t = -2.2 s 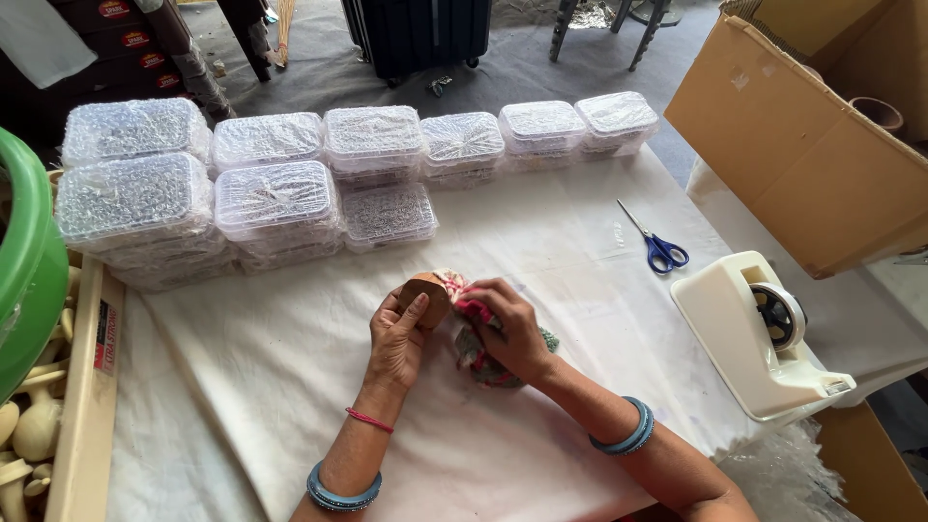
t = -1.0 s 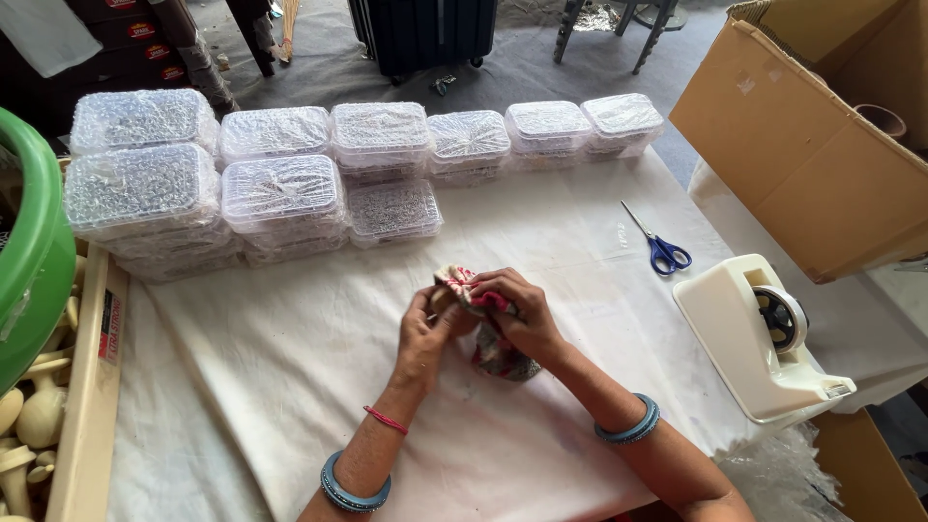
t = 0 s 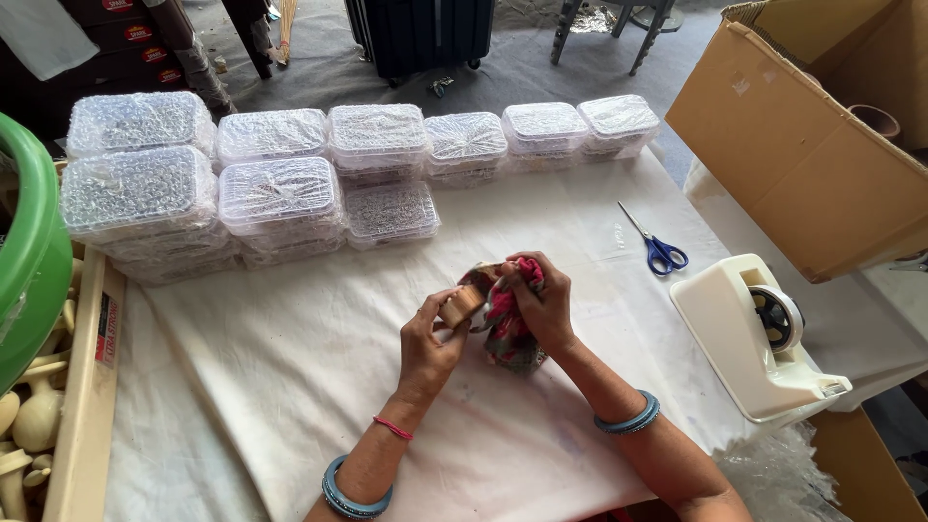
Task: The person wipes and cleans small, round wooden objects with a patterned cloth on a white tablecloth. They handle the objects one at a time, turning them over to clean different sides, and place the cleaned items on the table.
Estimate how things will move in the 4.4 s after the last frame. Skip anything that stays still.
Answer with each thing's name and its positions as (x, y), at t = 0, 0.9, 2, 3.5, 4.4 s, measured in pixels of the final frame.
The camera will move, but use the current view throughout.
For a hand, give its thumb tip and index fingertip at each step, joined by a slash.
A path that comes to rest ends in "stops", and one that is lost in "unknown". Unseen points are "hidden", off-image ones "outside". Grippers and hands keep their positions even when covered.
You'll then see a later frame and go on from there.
red and green patterned cloth: (510, 315) (481, 319) (476, 331) (482, 333) (496, 336)
round wooden block with flower carving: (463, 304) (447, 316) (448, 321) (444, 304) (448, 294)
left hand: (471, 320)/(460, 289) (445, 313)/(443, 297) (448, 316)/(431, 265) (438, 300)/(433, 283) (431, 295)/(428, 283)
right hand: (507, 265)/(510, 262) (455, 348)/(445, 318) (462, 339)/(446, 315) (450, 333)/(456, 282) (471, 309)/(475, 286)

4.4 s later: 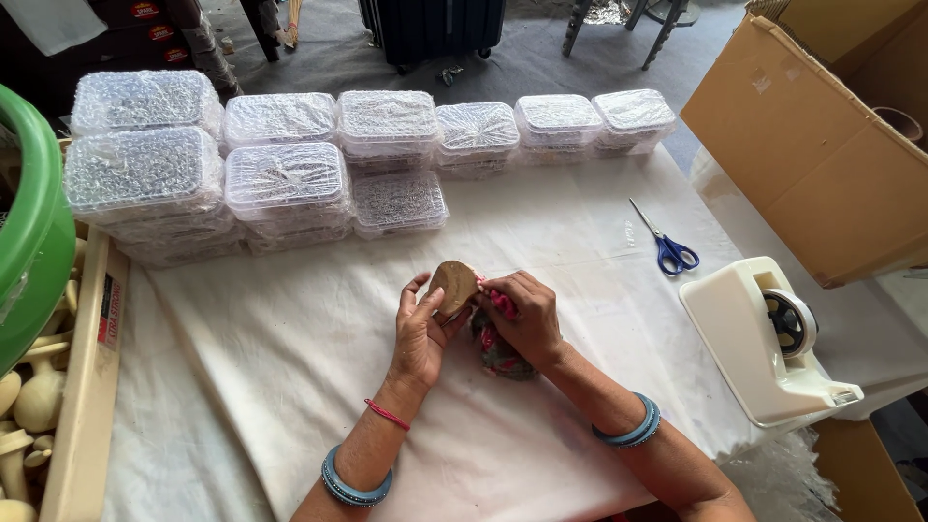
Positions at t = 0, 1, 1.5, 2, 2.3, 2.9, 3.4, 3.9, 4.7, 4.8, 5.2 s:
red and green patterned cloth: (500, 332) (507, 318) (493, 323) (490, 297) (492, 297) (496, 321) (511, 324) (500, 302) (484, 310) (485, 327) (478, 327)
round wooden block with flower carving: (452, 289) (439, 282) (446, 284) (445, 286) (445, 286) (461, 290) (482, 289) (452, 295) (438, 312) stops
left hand: (436, 289)/(432, 277) (429, 286)/(420, 264) (442, 292)/(431, 263) (442, 289)/(437, 266) (445, 294)/(438, 267) (470, 305)/(442, 255) (472, 308)/(456, 257) (424, 282)/(449, 263) (416, 275)/(456, 281) (424, 278)/(464, 278) (426, 276)/(468, 267)
right hand: (475, 305)/(481, 282) (504, 284)/(499, 266) (479, 318)/(461, 281) (470, 326)/(445, 283) (475, 324)/(447, 280) (494, 300)/(483, 260) (505, 284)/(483, 251) (468, 317)/(470, 288) (459, 340)/(443, 322) (471, 316)/(455, 298) (466, 326)/(447, 303)

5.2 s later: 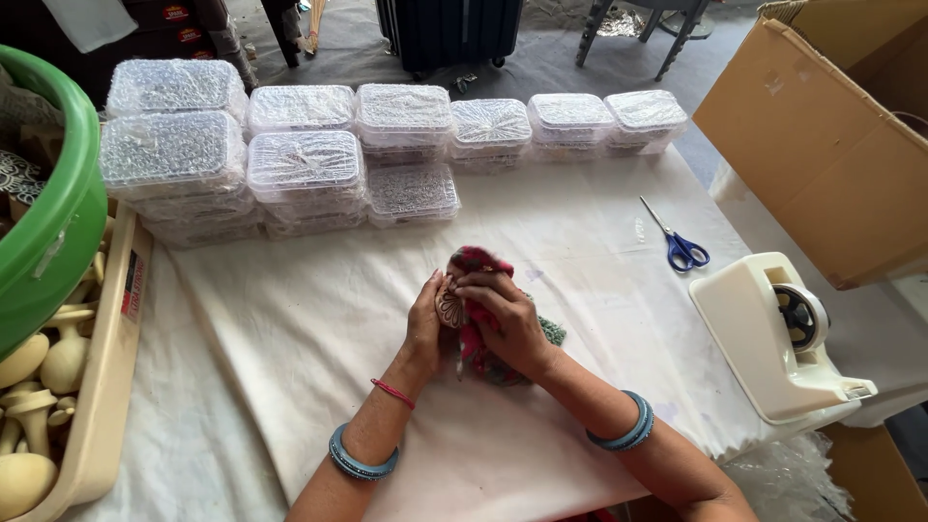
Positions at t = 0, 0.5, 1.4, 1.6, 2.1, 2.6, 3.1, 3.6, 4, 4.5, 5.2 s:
red and green patterned cloth: (484, 319) (500, 324) (500, 328) (507, 331) (507, 331) (507, 331) (507, 331) (477, 328) (503, 325) (505, 321) (512, 328)
round wooden block with flower carving: (451, 304) (439, 299) (442, 298) (455, 304) (488, 277) (581, 230) (581, 238) (591, 240) stops
left hand: (434, 271)/(476, 263) (419, 271)/(451, 275) (413, 272)/(453, 271) (426, 276)/(461, 274) (428, 274)/(471, 279) (456, 287)/(480, 291) (464, 292)/(482, 293) (439, 279)/(439, 272) (438, 271)/(442, 269) (453, 281)/(453, 280) (470, 321)/(466, 305)
right hand: (473, 319)/(454, 295) (463, 340)/(449, 322) (463, 325)/(480, 262) (449, 342)/(465, 265) (469, 308)/(498, 246) (558, 242)/(598, 210) (559, 244)/(588, 210) (471, 357)/(449, 288) (494, 303)/(494, 275) (480, 292)/(495, 287) (487, 299)/(495, 286)

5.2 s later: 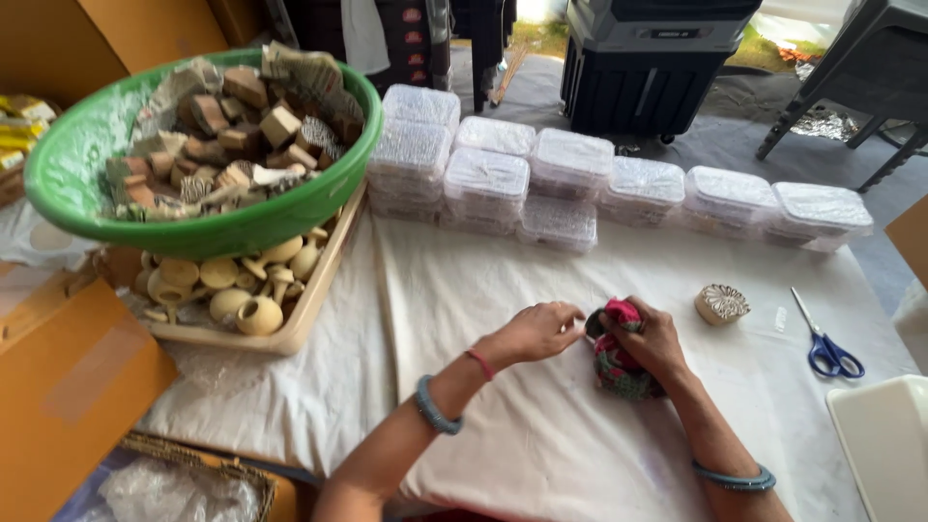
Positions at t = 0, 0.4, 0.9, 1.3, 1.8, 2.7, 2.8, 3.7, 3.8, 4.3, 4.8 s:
red and green patterned cloth: (619, 349) (619, 350) (617, 347) (619, 349) (624, 353) (671, 340) (655, 347) (591, 309) (592, 316) (591, 314) (619, 310)
wooden block with leaf carving: (280, 125) (280, 125) (283, 116) (266, 111) (528, 199) (586, 312) (583, 312) (576, 312) (575, 314) (577, 311) (592, 314)
left hand: (582, 331)/(582, 318) (418, 128)/(419, 109) (289, 134)/(292, 103) (256, 102)/(260, 96) (506, 192)/(514, 176) (590, 336)/(578, 292) (590, 334)/(578, 294) (590, 327)/(576, 307) (591, 326)/(575, 306) (595, 330)/(577, 310) (598, 322)/(593, 297)
right hand: (603, 319)/(613, 313) (605, 322)/(616, 319) (602, 324)/(613, 317) (603, 326)/(614, 317) (599, 335)/(620, 300) (651, 330)/(667, 308) (643, 342)/(653, 312) (590, 325)/(596, 291) (594, 334)/(595, 301) (602, 328)/(596, 301) (615, 310)/(635, 276)

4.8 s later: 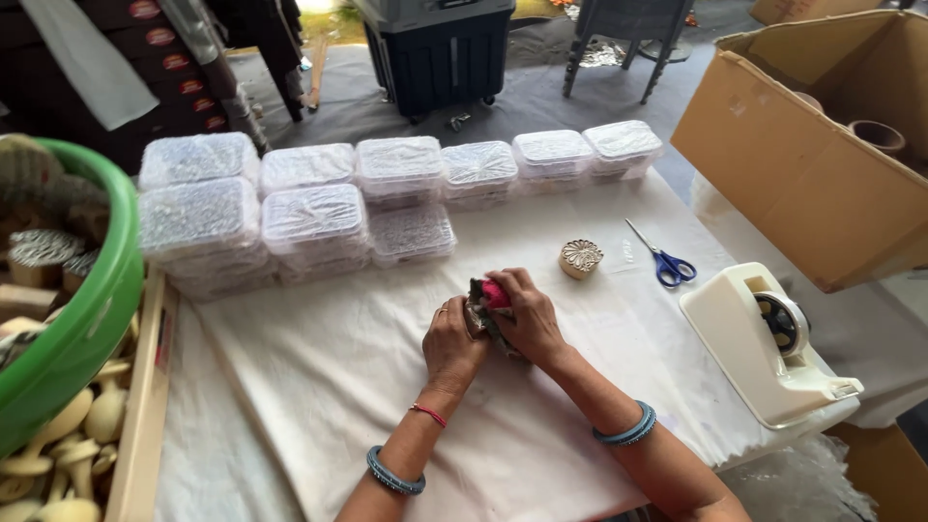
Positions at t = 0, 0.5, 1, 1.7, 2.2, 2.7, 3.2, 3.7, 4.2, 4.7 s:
red and green patterned cloth: (493, 309) (489, 326) (480, 332) (497, 317) (488, 321) (486, 325) (481, 328) (478, 331) (483, 322) (492, 311)
right hand: (491, 307)/(496, 267) (489, 331)/(487, 307) (478, 331)/(474, 308) (488, 319)/(489, 297) (479, 329)/(482, 305) (479, 338)/(481, 317) (472, 348)/(478, 322) (474, 343)/(474, 315) (481, 333)/(484, 306) (489, 321)/(492, 295)

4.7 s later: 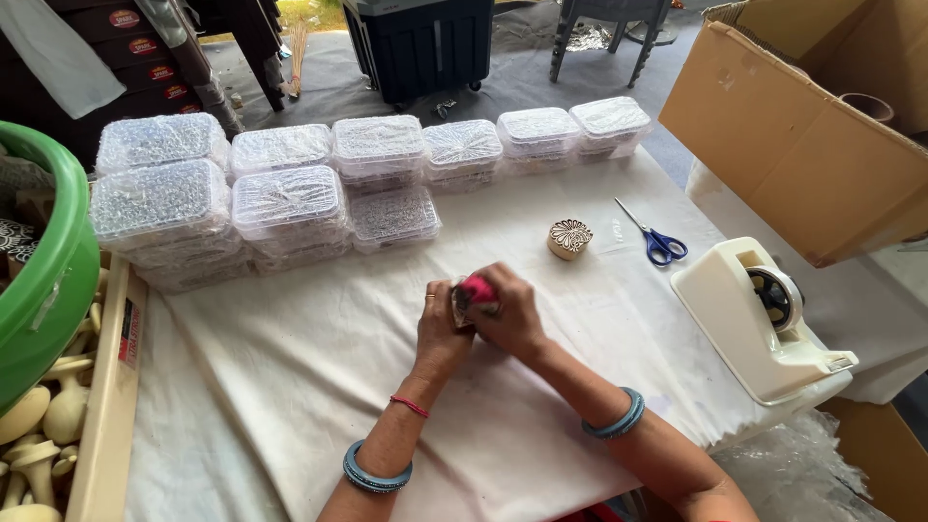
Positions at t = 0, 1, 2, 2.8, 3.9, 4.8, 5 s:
wooden block with leaf carving: (460, 304) (467, 310) (450, 299) (454, 296) (449, 297) (440, 309) (449, 318)
left hand: (475, 315)/(461, 285) (479, 314)/(461, 286) (473, 314)/(456, 285) (452, 284)/(463, 282) (422, 281)/(458, 279) (422, 285)/(449, 289) (432, 285)/(455, 294)
right hand: (473, 304)/(475, 278) (474, 294)/(477, 269) (457, 312)/(459, 284) (483, 284)/(487, 265) (479, 293)/(480, 270) stops

